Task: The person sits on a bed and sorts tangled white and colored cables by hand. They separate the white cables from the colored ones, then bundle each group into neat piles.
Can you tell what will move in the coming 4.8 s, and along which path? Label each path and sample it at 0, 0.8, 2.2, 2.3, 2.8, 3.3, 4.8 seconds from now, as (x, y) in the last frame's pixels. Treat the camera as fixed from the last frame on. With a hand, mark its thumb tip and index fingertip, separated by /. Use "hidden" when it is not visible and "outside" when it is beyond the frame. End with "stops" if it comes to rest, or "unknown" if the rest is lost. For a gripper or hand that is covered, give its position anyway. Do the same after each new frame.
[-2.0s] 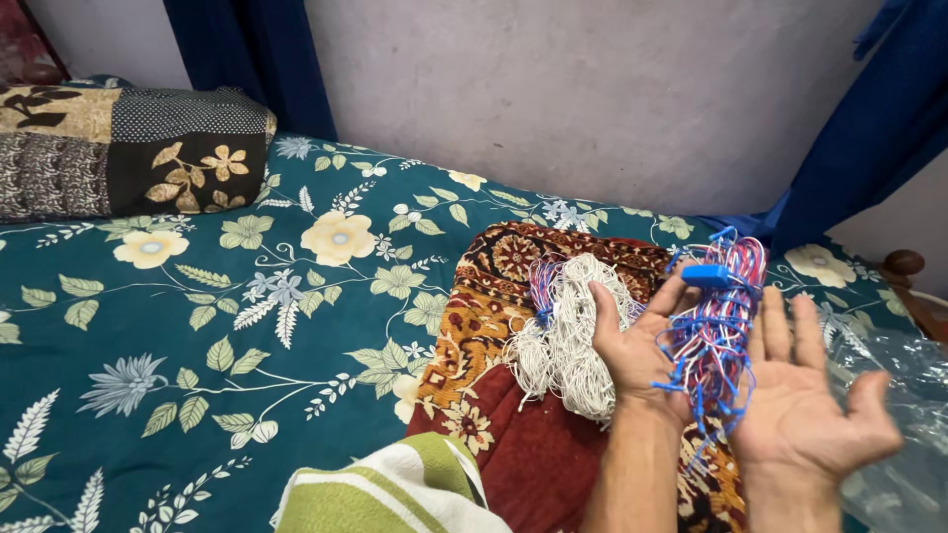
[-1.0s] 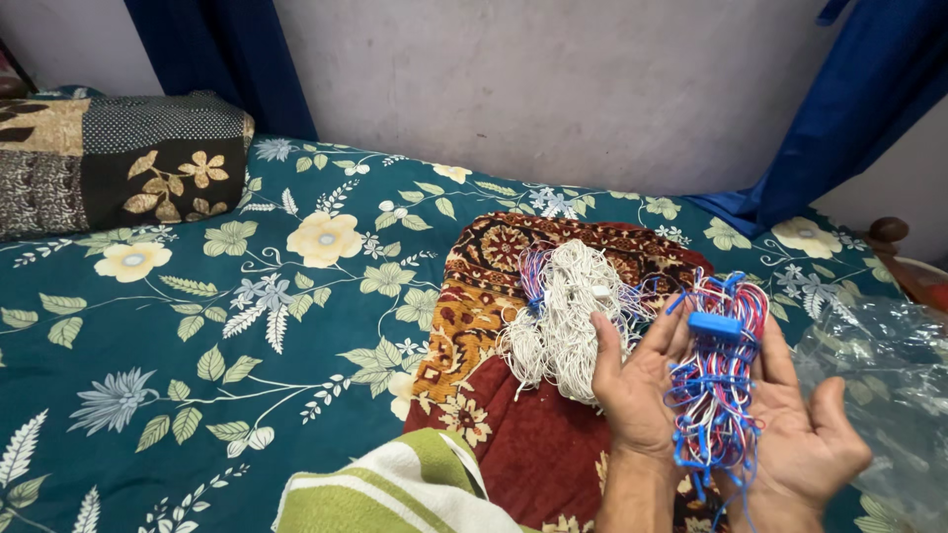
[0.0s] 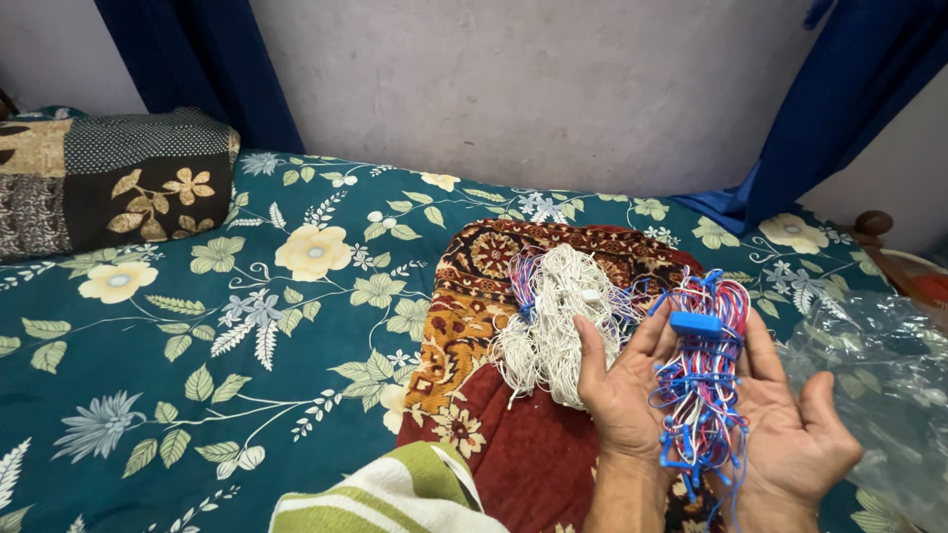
blue, red and white cable bundle: (704, 373) (808, 319) (799, 376) (815, 376) (876, 391) (837, 402) hidden
clear plastic bag: (881, 392) (881, 392) outside outside stops
left hand: (572, 321)/(683, 295) (702, 267)/(785, 262) (806, 377)/(765, 345) (824, 379)/(792, 348) (882, 378)/(861, 352) (842, 367)/(824, 371) (765, 245)/(737, 191)
right hand: (843, 360)/(715, 293) (931, 312)/(824, 266) (903, 424)/(937, 425) (851, 399)/(849, 394) (888, 388)/(891, 382) (866, 405)/(875, 393) (773, 256)/(782, 222)

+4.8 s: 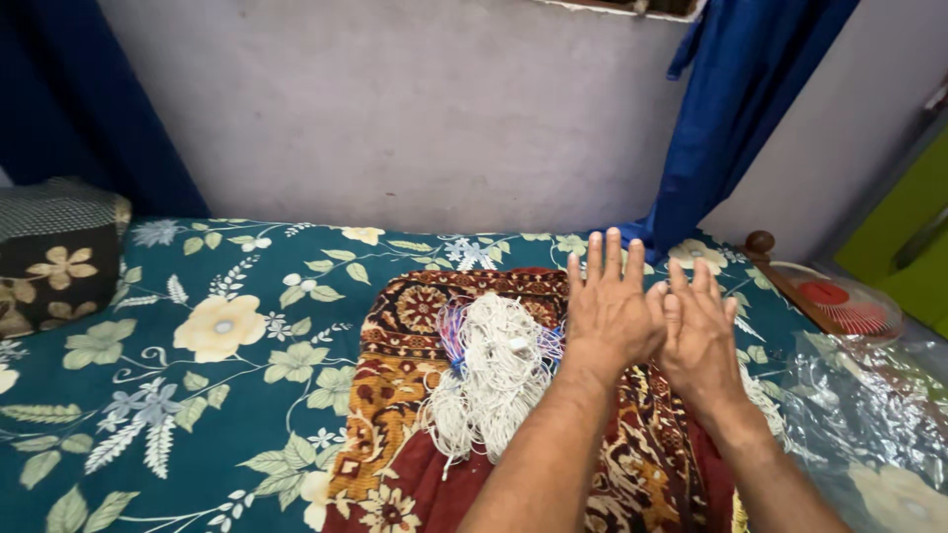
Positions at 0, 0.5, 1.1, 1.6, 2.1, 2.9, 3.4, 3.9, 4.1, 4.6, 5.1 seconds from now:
small white cable bundle: (449, 415) (449, 415) (456, 394) (456, 429) (404, 395) (525, 269) (511, 314) (508, 310) (479, 307) (486, 318) (516, 338)
left hand: (662, 286)/(633, 238) (538, 299)/(505, 261) (467, 400)/(440, 396) (452, 411)/(450, 421) (394, 377)/(390, 383) (535, 267)/(532, 289) (527, 321)/(514, 311) (523, 310)/(525, 320) (498, 306)/(493, 309) (507, 317)/(493, 304) (542, 342)/(517, 311)
right hand: (669, 296)/(674, 263) (547, 309)/(545, 279) (497, 373)/(495, 348) (506, 378)/(504, 356) (501, 359)/(490, 369) (526, 281)/(512, 285) (590, 325)/(587, 310) (586, 364)/(585, 389) (639, 336)/(636, 362) (647, 362)/(645, 358) (567, 357)/(564, 365)

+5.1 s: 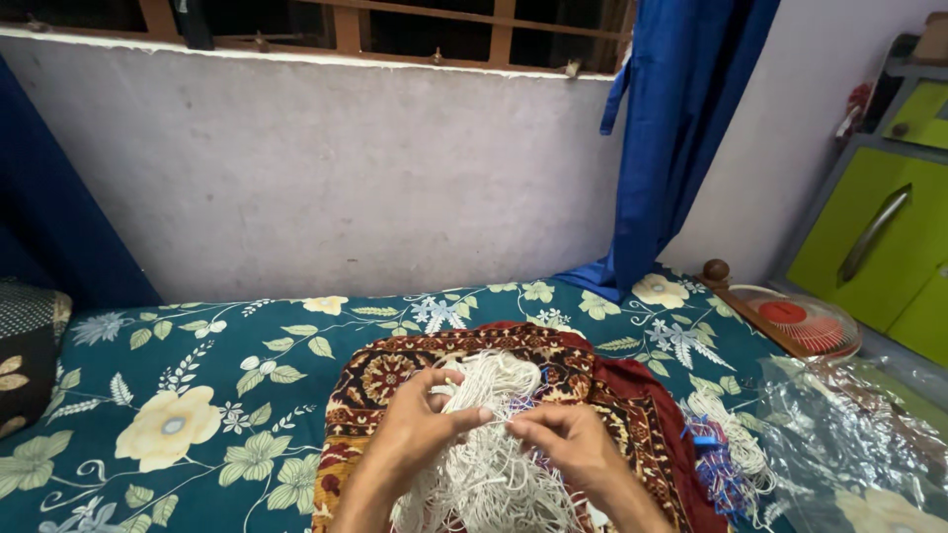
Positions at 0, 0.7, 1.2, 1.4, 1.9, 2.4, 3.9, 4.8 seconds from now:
small white cable bundle: (467, 407) (482, 418) (463, 415) (479, 422) (392, 384) (449, 396) (444, 415) (350, 399)
left hand: (486, 416)/(461, 382) (489, 440)/(473, 395) (476, 428)/(460, 394) (477, 434)/(476, 401) (398, 373)/(400, 354) (458, 392)/(467, 374) (459, 424)/(458, 397) (357, 395)/(366, 377)
right hand: (517, 426)/(516, 433) (519, 413)/(515, 430) (558, 372)/(553, 379) (597, 359)/(597, 367) (694, 468)/(707, 458) (531, 435)/(493, 419) (545, 428)/(540, 438) (780, 380)/(789, 422)

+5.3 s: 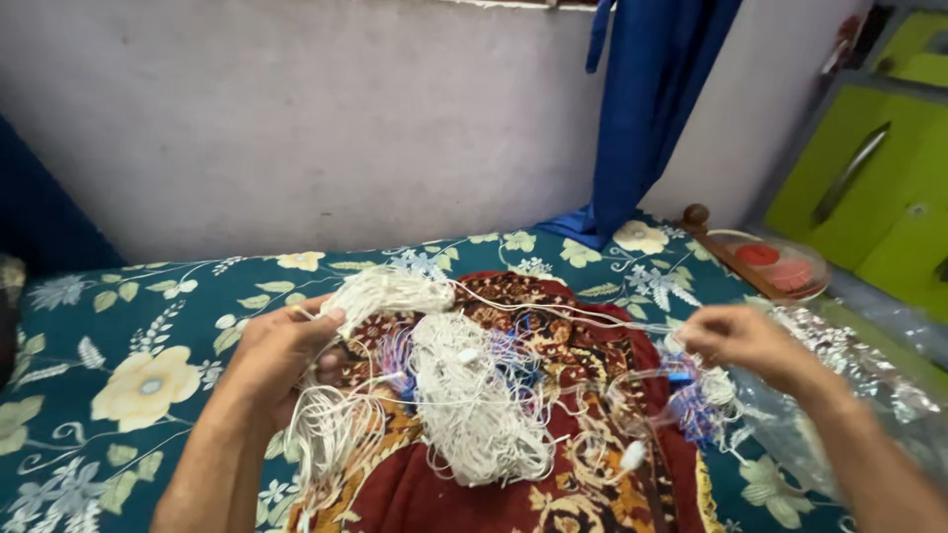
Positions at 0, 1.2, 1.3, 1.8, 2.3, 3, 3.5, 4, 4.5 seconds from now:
small white cable bundle: (335, 323) (301, 297) (316, 296) (438, 345) (497, 384) (510, 350) (515, 312) (468, 311) (543, 387)
left hand: (343, 320)/(351, 308) (290, 259)/(298, 254) (303, 261)/(310, 254) (444, 340)/(447, 318) (524, 399)/(490, 340) (567, 400)/(539, 335) (554, 340)/(547, 302) (516, 352)/(485, 311) (537, 448)/(535, 420)
right hand: (682, 340)/(690, 352) (673, 336)/(664, 343) (731, 276)/(732, 305) (580, 392)/(586, 333) (517, 396)/(486, 347) (527, 328)/(507, 298) (558, 242)/(528, 222) (570, 401)/(581, 415) (562, 328)/(558, 332)

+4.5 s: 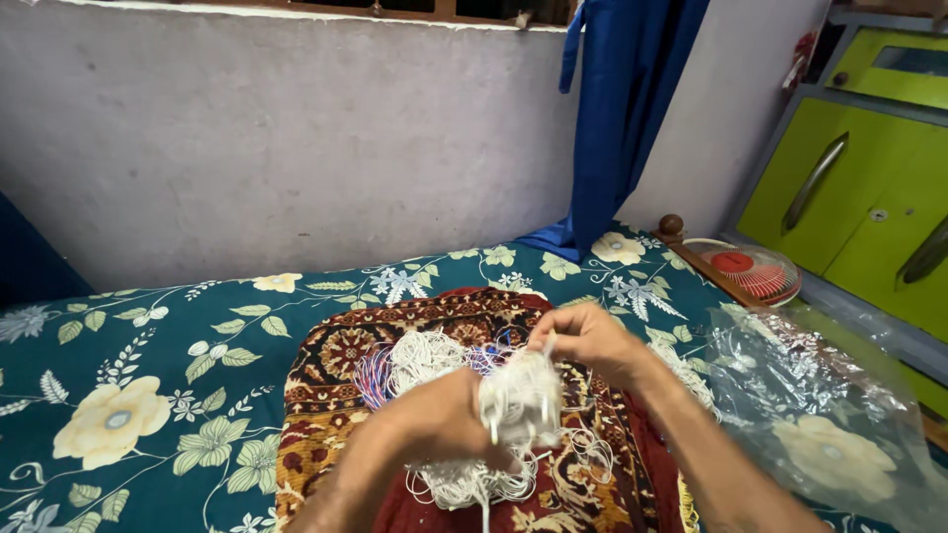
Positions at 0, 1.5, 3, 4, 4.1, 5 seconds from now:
small white cable bundle: (511, 407) (441, 347) (452, 357) (513, 438) (501, 393) (481, 418)
left hand: (505, 473)/(504, 442) (477, 380)/(478, 349) (484, 389)/(482, 372) (497, 488)/(504, 458) (499, 445)/(497, 421) (456, 450)/(462, 416)
right hand: (530, 346)/(526, 350) (494, 433)/(498, 460) (502, 458)/(517, 386) (517, 395)/(513, 396) (512, 421)/(506, 423) (524, 420)/(524, 423)

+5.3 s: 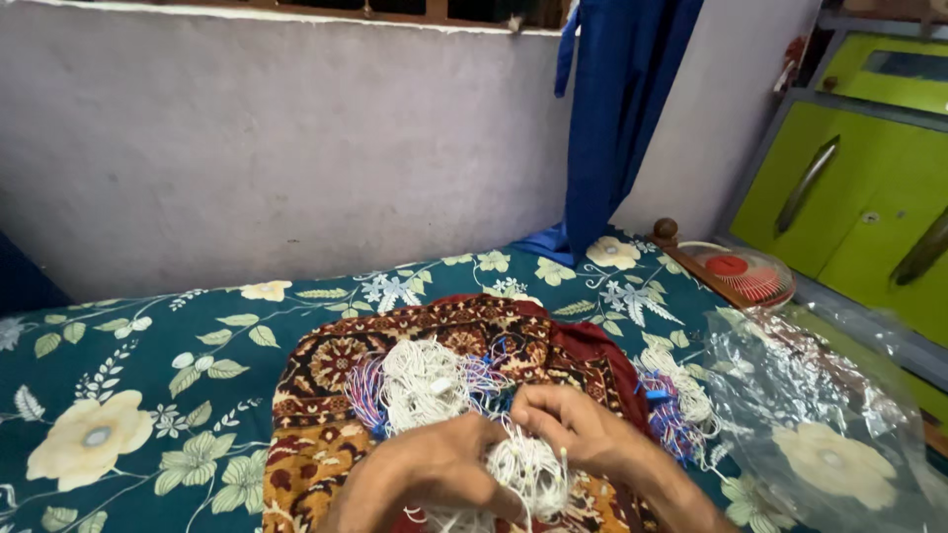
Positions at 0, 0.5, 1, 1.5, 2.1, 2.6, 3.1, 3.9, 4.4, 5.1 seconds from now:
small white cable bundle: (518, 471) (519, 473) (488, 424) (532, 399) (535, 412) (477, 388) (491, 375) (535, 369) (578, 436) (571, 485)
left hand: (511, 516)/(501, 458) (491, 506)/(483, 464) (465, 477)/(452, 401) (518, 468)/(514, 406) (499, 466)/(507, 403) (462, 426)/(460, 371) (478, 409)/(474, 371) (527, 443)/(500, 365) (385, 473)/(502, 386) (544, 484)/(543, 401)
right hand: (518, 416)/(528, 430) (524, 404)/(526, 426) (510, 510)/(509, 525) (535, 435)/(532, 450) (525, 363)/(517, 362) (534, 416)/(522, 410) (507, 427)/(495, 426) (560, 379)/(535, 349) (654, 428)/(581, 398) (689, 463)/(565, 437)

